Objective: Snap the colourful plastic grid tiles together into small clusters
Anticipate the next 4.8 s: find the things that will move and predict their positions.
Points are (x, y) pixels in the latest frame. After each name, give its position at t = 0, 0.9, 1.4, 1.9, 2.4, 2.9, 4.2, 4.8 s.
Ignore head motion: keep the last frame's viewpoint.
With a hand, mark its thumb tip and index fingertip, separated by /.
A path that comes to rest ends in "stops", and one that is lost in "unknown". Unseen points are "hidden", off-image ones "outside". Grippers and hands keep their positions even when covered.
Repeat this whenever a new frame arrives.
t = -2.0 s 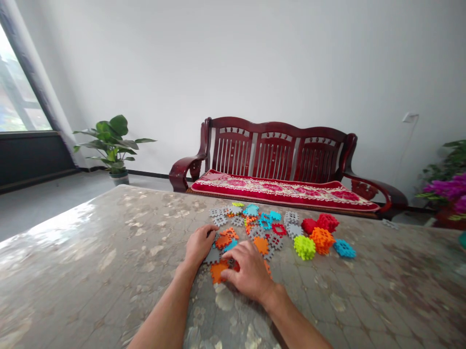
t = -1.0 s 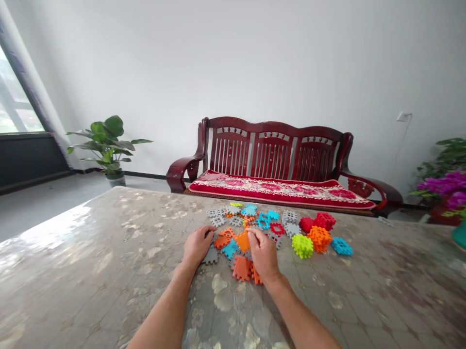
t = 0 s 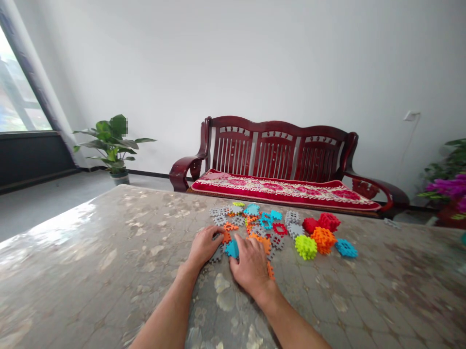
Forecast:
blue solid tile: (232, 248) (237, 239) stops
blue window tile: (266, 221) (266, 221) (264, 218) (268, 219) (263, 240) (265, 237) (343, 242) (343, 244)
right hand: (235, 256)/(233, 235) (273, 229)/(271, 219) (270, 222)/(262, 214) (274, 220)/(269, 211) (268, 245)/(264, 231) (265, 239)/(265, 229) (340, 246)/(350, 234) (350, 246)/(356, 234)

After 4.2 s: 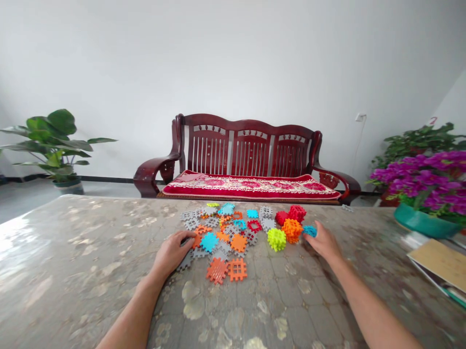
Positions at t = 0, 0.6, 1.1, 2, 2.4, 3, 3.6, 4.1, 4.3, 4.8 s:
blue open-frame tile: (240, 224) (240, 224) (240, 224) (240, 224) (242, 222) (309, 227) (312, 232) stops
right hand: (307, 234)/(315, 222) (314, 233)/(320, 222) (250, 226)/(243, 220) (243, 230)/(240, 222) (247, 226)/(243, 214) (308, 232)/(310, 217) (310, 236)/(316, 222) (306, 237)/(316, 225) (311, 232)/(321, 222) (256, 230)/(252, 221)

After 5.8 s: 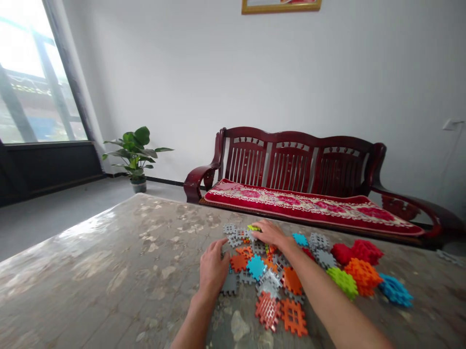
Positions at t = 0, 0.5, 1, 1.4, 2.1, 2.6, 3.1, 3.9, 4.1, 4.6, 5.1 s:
dark orange solid tile: (268, 310) (268, 310) (268, 310) (264, 338) (266, 315) stops
blue solid tile: (256, 267) (256, 267) (256, 267) (256, 267) (256, 267) (256, 267) (256, 267) (256, 267) (256, 267) (256, 267) (264, 284)
lime green tile: (253, 228) (253, 244) stops
left hand: (226, 253)/(228, 241) (228, 251)/(228, 242) (228, 251)/(229, 243) (228, 249)/(228, 243) (224, 249)/(226, 243) (225, 250)/(229, 245) (227, 252)/(231, 247) (231, 253)/(232, 249) (231, 253)/(232, 249) (237, 253)/(236, 255) (256, 279)/(252, 275)
right hand: (253, 233)/(251, 227) (266, 246)/(260, 242) (280, 275)/(278, 259) (270, 329)/(277, 281) (292, 300)/(288, 278) (306, 292)/(298, 276) (302, 291)/(292, 280) (296, 295)/(285, 287) (296, 296)/(285, 288) stops

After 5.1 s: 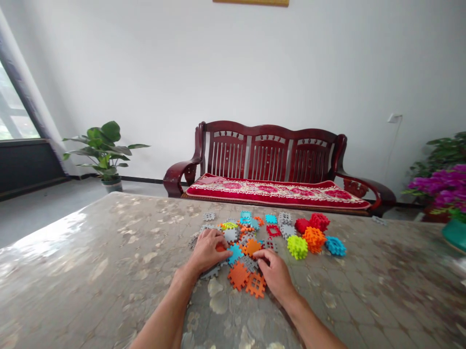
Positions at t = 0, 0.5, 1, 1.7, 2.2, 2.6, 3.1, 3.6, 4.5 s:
blue solid tile: (234, 254) (231, 238) (230, 242) (204, 258) stops
blue solid tile: (271, 218) (271, 218) (271, 218) (269, 215) (267, 217) (266, 218) (304, 218) (336, 262) (340, 262)
left hand: (230, 252)/(227, 250) (226, 240)/(221, 243) (229, 237)/(227, 233) (202, 226)/(201, 221) (205, 229)/(205, 223) (205, 229)/(206, 223) (202, 229)/(203, 224) (202, 231)/(204, 226) (203, 231)/(205, 227)
right hand: (261, 261)/(253, 258) (261, 261)/(254, 257) (243, 261)/(235, 234) (272, 218)/(267, 204) (273, 221)/(265, 211) (271, 222)/(265, 213) (305, 225)/(300, 204) (345, 271)/(329, 244) (339, 265)/(344, 249)

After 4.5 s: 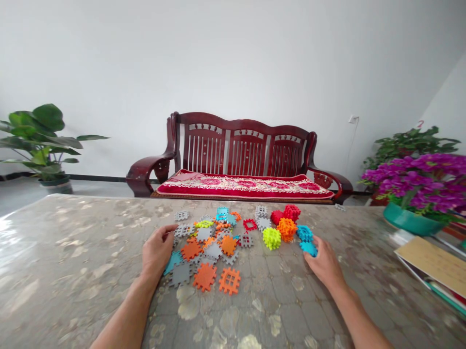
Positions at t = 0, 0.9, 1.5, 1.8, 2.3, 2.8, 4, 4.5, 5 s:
blue open-frame tile: (222, 213) (222, 213) (222, 213) (220, 215) (227, 219) (308, 222) (305, 232) stops
right hand: (308, 251)/(312, 236) (285, 256)/(277, 249) (224, 218)/(221, 217) (219, 217)/(221, 222) (233, 222)/(229, 221) (310, 229)/(309, 226) (309, 236)/(306, 229) (270, 246)/(261, 237) (214, 259)/(209, 240)

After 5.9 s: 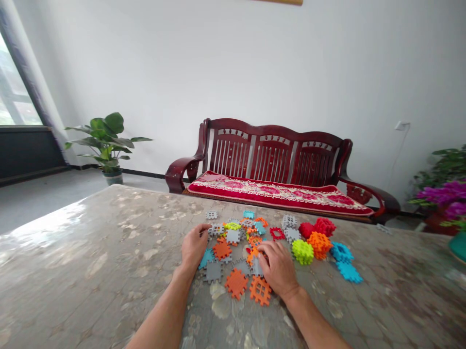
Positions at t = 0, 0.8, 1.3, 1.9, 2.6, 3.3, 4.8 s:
bright orange solid tile: hidden (266, 268) (265, 276) (266, 281) stops
grey solid tile: (257, 266) (254, 269) (248, 277) stops
right hand: (262, 254)/(257, 252) (266, 246)/(263, 241) (263, 249)/(258, 246) (265, 246)/(259, 244) (255, 219)/(252, 219) (253, 219)/(247, 219) (264, 240)/(265, 226)

